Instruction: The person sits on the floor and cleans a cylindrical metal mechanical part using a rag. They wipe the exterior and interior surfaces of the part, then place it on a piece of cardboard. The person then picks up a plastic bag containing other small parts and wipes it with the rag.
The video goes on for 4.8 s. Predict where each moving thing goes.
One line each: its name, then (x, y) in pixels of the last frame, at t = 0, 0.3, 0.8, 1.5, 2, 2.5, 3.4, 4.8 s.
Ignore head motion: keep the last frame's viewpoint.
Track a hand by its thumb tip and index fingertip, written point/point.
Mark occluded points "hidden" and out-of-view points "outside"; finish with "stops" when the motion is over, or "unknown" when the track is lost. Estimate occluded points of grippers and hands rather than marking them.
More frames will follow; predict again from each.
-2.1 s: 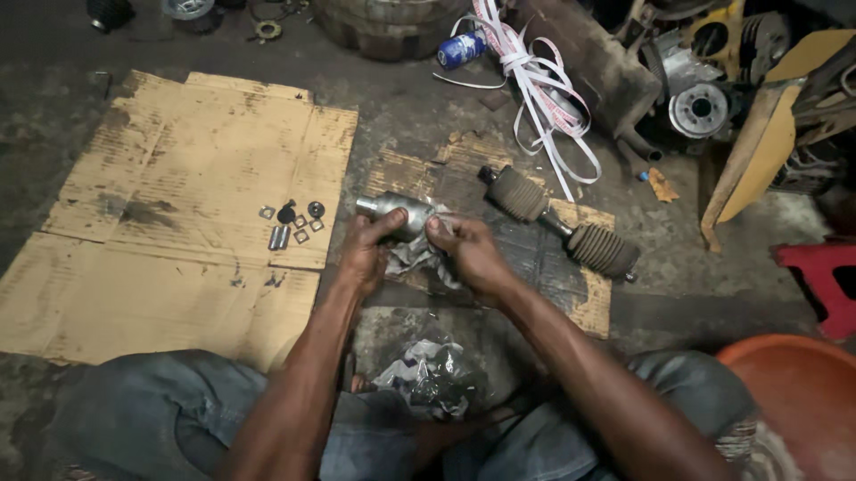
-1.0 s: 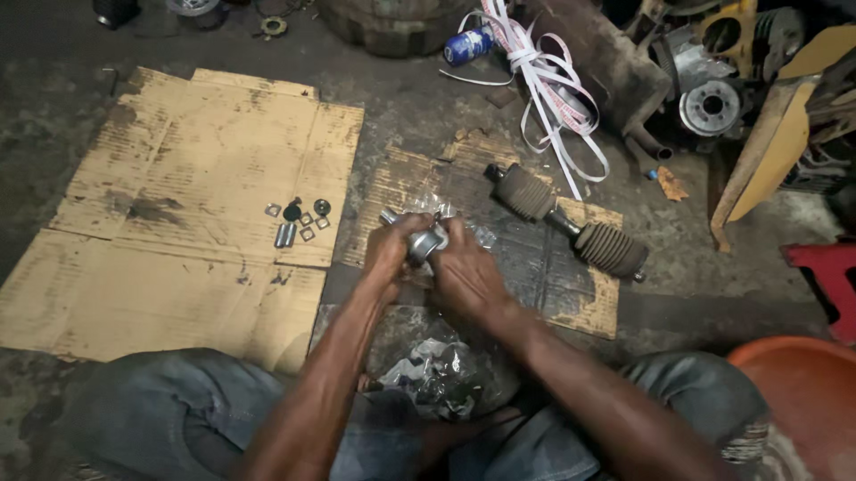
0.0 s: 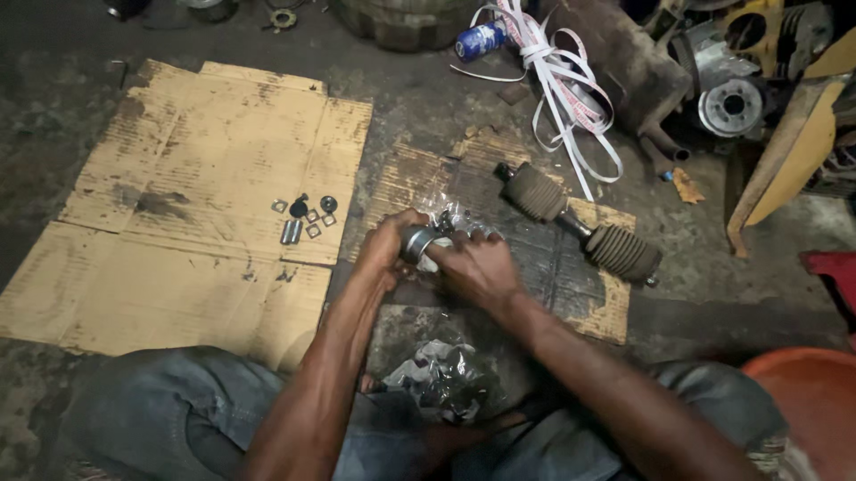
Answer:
cylindrical metal joint housing: (416, 240) (416, 242) (414, 222) (402, 218) (424, 237) (414, 228) (397, 219) (412, 228)
dirty grey rag: (433, 255) (432, 258) (439, 237) (453, 220) (434, 263) (430, 251) (463, 228) (444, 247)
left hand: (418, 213)/(427, 222) (418, 220)/(423, 228) (415, 194)/(417, 213) (385, 193)/(401, 212) (423, 212)/(429, 221) (411, 204)/(416, 215) (383, 193)/(394, 209) (398, 204)/(410, 207)
right hand: (433, 273)/(431, 249) (433, 266)/(431, 247) (454, 258)/(427, 228) (442, 236)/(445, 213) (434, 289)/(428, 257) (432, 286)/(428, 257) (475, 240)/(466, 237) (450, 243)/(429, 251)

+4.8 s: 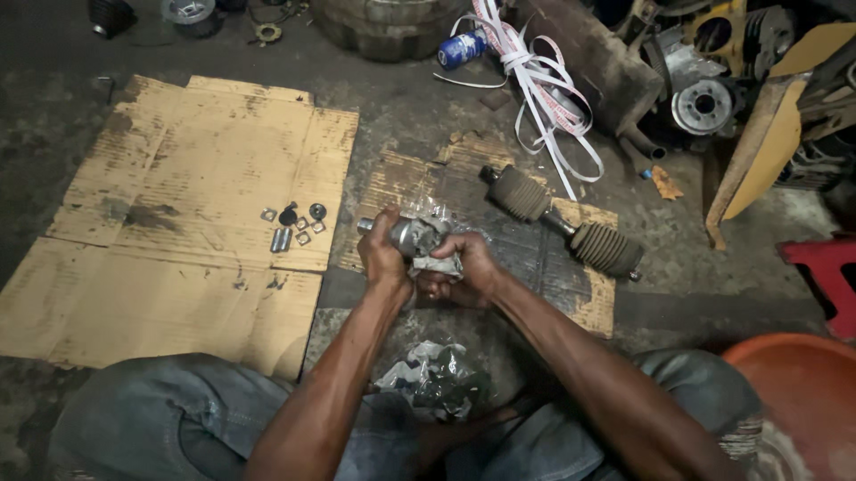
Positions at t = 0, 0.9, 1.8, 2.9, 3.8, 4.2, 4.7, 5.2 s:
cylindrical metal joint housing: (401, 234) (396, 242) (380, 228) (414, 233) (388, 232) (370, 226) (381, 228) (394, 241)
dirty grey rag: (433, 251) (436, 252) (448, 266) (425, 262) (446, 253) (492, 224) (496, 188) (427, 242)
left hand: (387, 211)/(399, 213) (385, 207)/(391, 211) (364, 196)/(370, 196) (411, 207)/(407, 231) (372, 201)/(384, 215) (354, 191)/(366, 207) (361, 201)/(374, 221) (376, 210)/(392, 211)
right hand: (439, 247)/(419, 256) (445, 252)/(444, 269) (474, 264)/(465, 272) (437, 286)/(438, 253) (453, 265)/(436, 250) (523, 220)/(508, 218) (525, 194)/(509, 190) (427, 263)/(422, 234)

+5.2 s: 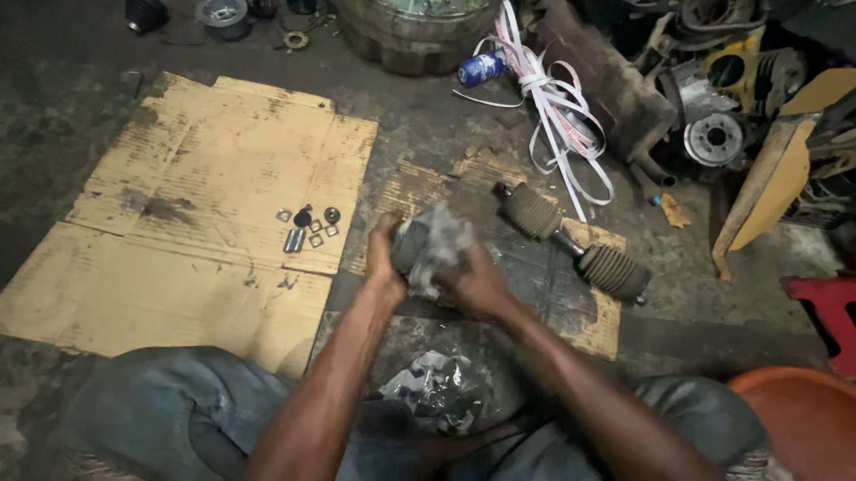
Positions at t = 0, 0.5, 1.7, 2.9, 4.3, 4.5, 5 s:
cylindrical metal joint housing: (405, 246) (428, 240) (413, 218) (410, 238) (416, 221) (410, 229) (432, 228)
dirty grey rag: (439, 249) (448, 247) (459, 229) (440, 249) (453, 232) (445, 241) (456, 246)
left hand: (390, 214)/(406, 216) (423, 213)/(442, 215) (419, 211)/(435, 212) (408, 208)/(422, 208) (420, 203)/(426, 202) (419, 203)/(423, 214) (404, 204)/(416, 201)
right hand: (437, 270)/(434, 241) (439, 249)/(456, 199) (504, 196)/(458, 207) (456, 212)/(426, 210) (482, 209)/(439, 214) (468, 221)/(442, 221) (493, 213)/(445, 222)

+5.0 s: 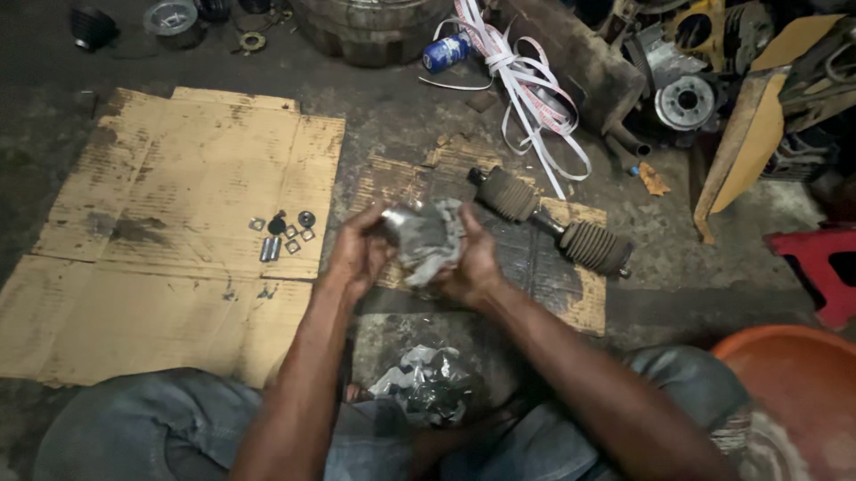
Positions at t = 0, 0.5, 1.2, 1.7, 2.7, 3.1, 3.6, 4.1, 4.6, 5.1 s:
cylindrical metal joint housing: (405, 224) (394, 228) (380, 232) (374, 235) (378, 228) (375, 228) (371, 227) (377, 230) (359, 234) (351, 230)
dirty grey rag: (431, 240) (418, 239) (410, 240) (456, 210) (411, 248) (407, 254) (484, 196) (474, 206) (481, 189) (465, 176)
left hand: (375, 202)/(388, 199) (394, 207)/(401, 226) (379, 198)/(392, 213) (358, 193)/(374, 216) (389, 212)/(400, 209) (381, 205)/(398, 211) (335, 190)/(363, 202) (369, 198)/(348, 205) (348, 198)/(334, 203) (333, 203)/(355, 216)
right hand: (465, 203)/(418, 217) (436, 209)/(406, 242) (437, 201)/(405, 217) (503, 169)/(464, 170) (406, 244)/(394, 193) (417, 233)/(402, 221) (507, 165)/(487, 174) (476, 202)/(471, 182) (473, 192)/(490, 168) (472, 177)/(479, 174)

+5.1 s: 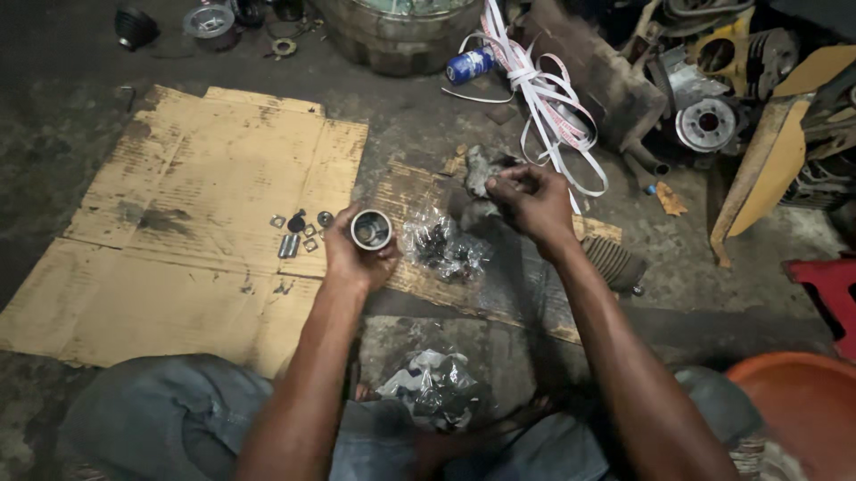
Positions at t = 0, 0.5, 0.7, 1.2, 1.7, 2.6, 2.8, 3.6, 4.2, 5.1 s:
cylindrical metal joint housing: (370, 230) (380, 238) (378, 237) (285, 204) (268, 223) (237, 257) stops
dirty grey rag: (484, 182) (478, 181) (475, 186) (492, 189) (497, 184) (455, 173) stops
plastic bag with white and dark print: (432, 386) (432, 386) (432, 386) (432, 386) (432, 386) (433, 347) (450, 323) (441, 273) (432, 284) (422, 282)
green cloth: hidden hidden hidden hidden hidden hidden (458, 317) (452, 263) (440, 270) (422, 281)
left hand: (353, 203)/(373, 216) (368, 198)/(388, 219) (367, 198)/(388, 213) (311, 199)/(270, 197) (252, 240)/(199, 233) (417, 262)/(426, 263) (437, 322)/(441, 279) (430, 246)/(419, 225) (426, 237)/(423, 236) (406, 222)/(409, 225)
right hand: (491, 182)/(497, 180) (496, 185)/(495, 176) (493, 191)/(495, 183) (506, 183)/(512, 176) (510, 187)/(513, 174) (467, 301)/(455, 286) (471, 281)/(458, 269) (456, 227)/(450, 228) (440, 250)/(437, 242) (426, 253)/(426, 246)

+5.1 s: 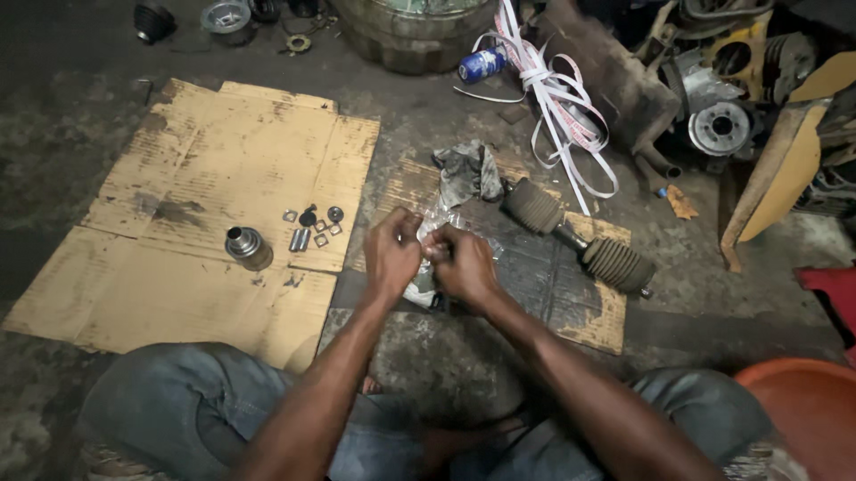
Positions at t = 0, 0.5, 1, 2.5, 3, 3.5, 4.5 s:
plastic bag with white and dark print: (425, 278) (396, 247) (412, 245) (408, 354) stops
green cloth: (425, 278) (398, 238) (426, 233) (456, 231) (432, 254) (342, 226) (345, 115)
clear plastic bag of small dark parts: (445, 224) (445, 224) (445, 224) (445, 224) (445, 224) (445, 224) (441, 196)
left hand: (412, 219)/(414, 222) (353, 198)/(356, 201) (381, 189)/(386, 203) (448, 246)/(450, 252) (463, 267)/(464, 256) (373, 211)/(364, 204) (366, 88)/(361, 90)
right hand: (431, 251)/(431, 243) (404, 289)/(400, 299) (453, 244)/(452, 234) (474, 197)/(481, 166) (466, 194)/(468, 171) (493, 225)/(503, 216) (474, 157)/(476, 150)

